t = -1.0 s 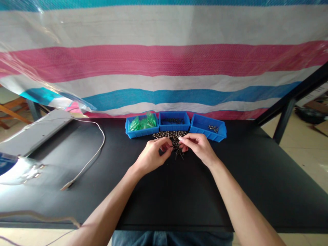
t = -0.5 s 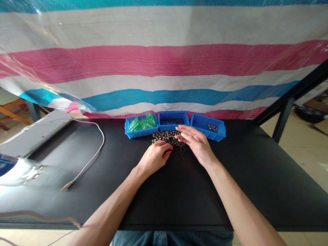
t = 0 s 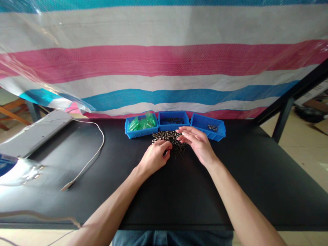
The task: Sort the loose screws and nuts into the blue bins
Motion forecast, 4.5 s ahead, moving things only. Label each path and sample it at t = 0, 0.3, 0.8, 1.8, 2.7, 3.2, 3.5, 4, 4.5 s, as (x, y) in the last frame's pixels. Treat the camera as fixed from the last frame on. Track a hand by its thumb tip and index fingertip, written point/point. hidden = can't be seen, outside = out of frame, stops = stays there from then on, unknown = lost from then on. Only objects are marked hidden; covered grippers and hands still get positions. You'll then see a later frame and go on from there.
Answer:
small black screw: hidden hidden hidden hidden (171, 143) (172, 143) (173, 144) (176, 121) hidden
left hand: (168, 151)/(172, 150) (165, 147)/(166, 147) (172, 142)/(161, 140) (173, 150)/(174, 150) (169, 143)/(169, 143) (170, 145)/(170, 146) (170, 146)/(171, 147) (172, 150)/(171, 145) (167, 146)/(169, 148)
right hand: (183, 132)/(180, 129) (182, 132)/(180, 131) (174, 144)/(173, 140) (181, 133)/(178, 127) (178, 139)/(175, 139) (175, 143)/(173, 141) (175, 141)/(173, 144) (180, 134)/(177, 125) (179, 136)/(176, 130)

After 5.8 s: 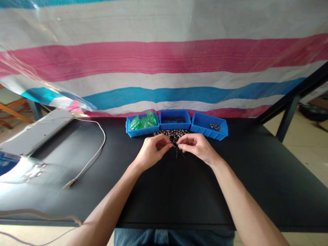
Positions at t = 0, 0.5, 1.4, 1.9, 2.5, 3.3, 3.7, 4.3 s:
left hand: (172, 145)/(171, 145) (176, 149)/(177, 148) (166, 145)/(174, 143) (170, 138)/(169, 139) (173, 140)/(171, 141) (170, 146)/(173, 146) (169, 146)/(171, 147) (169, 142)/(169, 142)
right hand: (176, 146)/(176, 144) (180, 136)/(178, 125) (182, 134)/(181, 126) (177, 140)/(176, 135) (174, 143)/(173, 139) (182, 132)/(178, 126) (182, 132)/(178, 128) (177, 140)/(174, 138)

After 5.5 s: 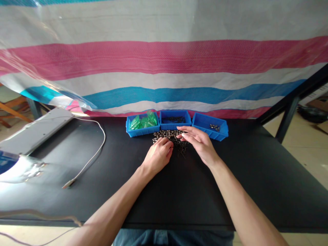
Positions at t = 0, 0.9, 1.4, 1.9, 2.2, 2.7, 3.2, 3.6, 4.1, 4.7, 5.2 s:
small black screw: hidden (172, 144) (172, 142) (173, 144) (177, 133) hidden hidden hidden hidden hidden hidden
left hand: (171, 147)/(174, 148) (169, 147)/(172, 146) (171, 143)/(169, 137) (172, 146)/(168, 135) (171, 147)/(171, 144) (170, 146)/(172, 147) (170, 142)/(175, 140) (172, 143)/(174, 142) (174, 140)/(171, 138) (172, 139)/(170, 138) (174, 142)/(173, 141)
right hand: (182, 134)/(178, 129) (182, 135)/(178, 130) (177, 142)/(176, 138) (174, 146)/(172, 144) (183, 134)/(178, 131) (184, 133)/(180, 126) (184, 132)/(180, 128) (184, 133)/(180, 129) (178, 141)/(176, 137) (178, 141)/(176, 137) (178, 141)/(176, 140)

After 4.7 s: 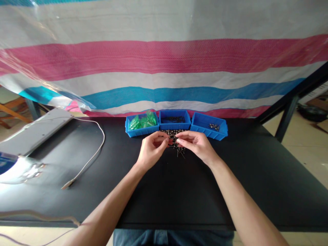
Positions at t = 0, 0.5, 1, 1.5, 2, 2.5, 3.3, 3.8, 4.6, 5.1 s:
left hand: (171, 138)/(169, 138) (173, 142)/(172, 141) (168, 144)/(171, 147) (169, 141)/(170, 141) (170, 142)/(169, 137) (169, 142)/(167, 135) (172, 145)/(170, 141) (167, 145)/(172, 144) (162, 149)/(170, 145) (169, 145)/(165, 136)
right hand: (177, 141)/(175, 137) (177, 141)/(175, 140) (182, 132)/(178, 123) (182, 133)/(179, 130) (175, 144)/(172, 140) (174, 145)/(171, 138) (176, 138)/(176, 139) (181, 132)/(179, 124) (183, 131)/(180, 129) (172, 146)/(171, 143)

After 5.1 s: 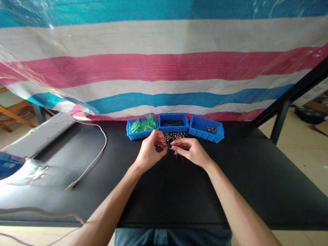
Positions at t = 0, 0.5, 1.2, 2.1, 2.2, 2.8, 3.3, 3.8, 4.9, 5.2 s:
left hand: (168, 148)/(164, 139) (171, 150)/(174, 146) (170, 145)/(171, 147) (169, 141)/(170, 141) (170, 141)/(170, 141) (173, 150)/(175, 147) (170, 147)/(172, 150) (169, 148)/(174, 147) (168, 142)/(170, 141) (168, 139)/(167, 139)
right hand: (171, 149)/(169, 145) (178, 138)/(177, 126) (179, 137)/(177, 132) (173, 144)/(171, 140) (173, 145)/(171, 141) (178, 137)/(177, 126) (178, 137)/(176, 131) (179, 137)/(176, 131) (180, 137)/(177, 133) (172, 147)/(173, 139)

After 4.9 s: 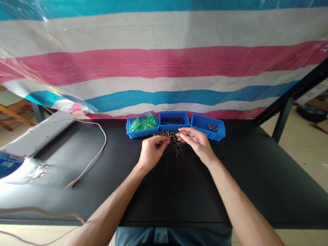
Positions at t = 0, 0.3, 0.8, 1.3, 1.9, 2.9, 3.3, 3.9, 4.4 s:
small black screw: hidden hidden hidden hidden (169, 143) (173, 141) (175, 136) hidden hidden
left hand: (168, 140)/(170, 140) (169, 137)/(168, 138) (171, 138)/(170, 139) (165, 148)/(168, 149) (165, 145)/(172, 144) (173, 141)/(171, 139) (171, 144)/(171, 148) (174, 149)/(175, 152) (170, 148)/(174, 148)
right hand: (180, 135)/(178, 131) (173, 145)/(173, 138) (173, 145)/(173, 141) (178, 135)/(178, 121) (181, 133)/(178, 129) (175, 141)/(175, 141) (179, 135)/(175, 134) (182, 131)/(180, 127) (185, 155)/(190, 146)

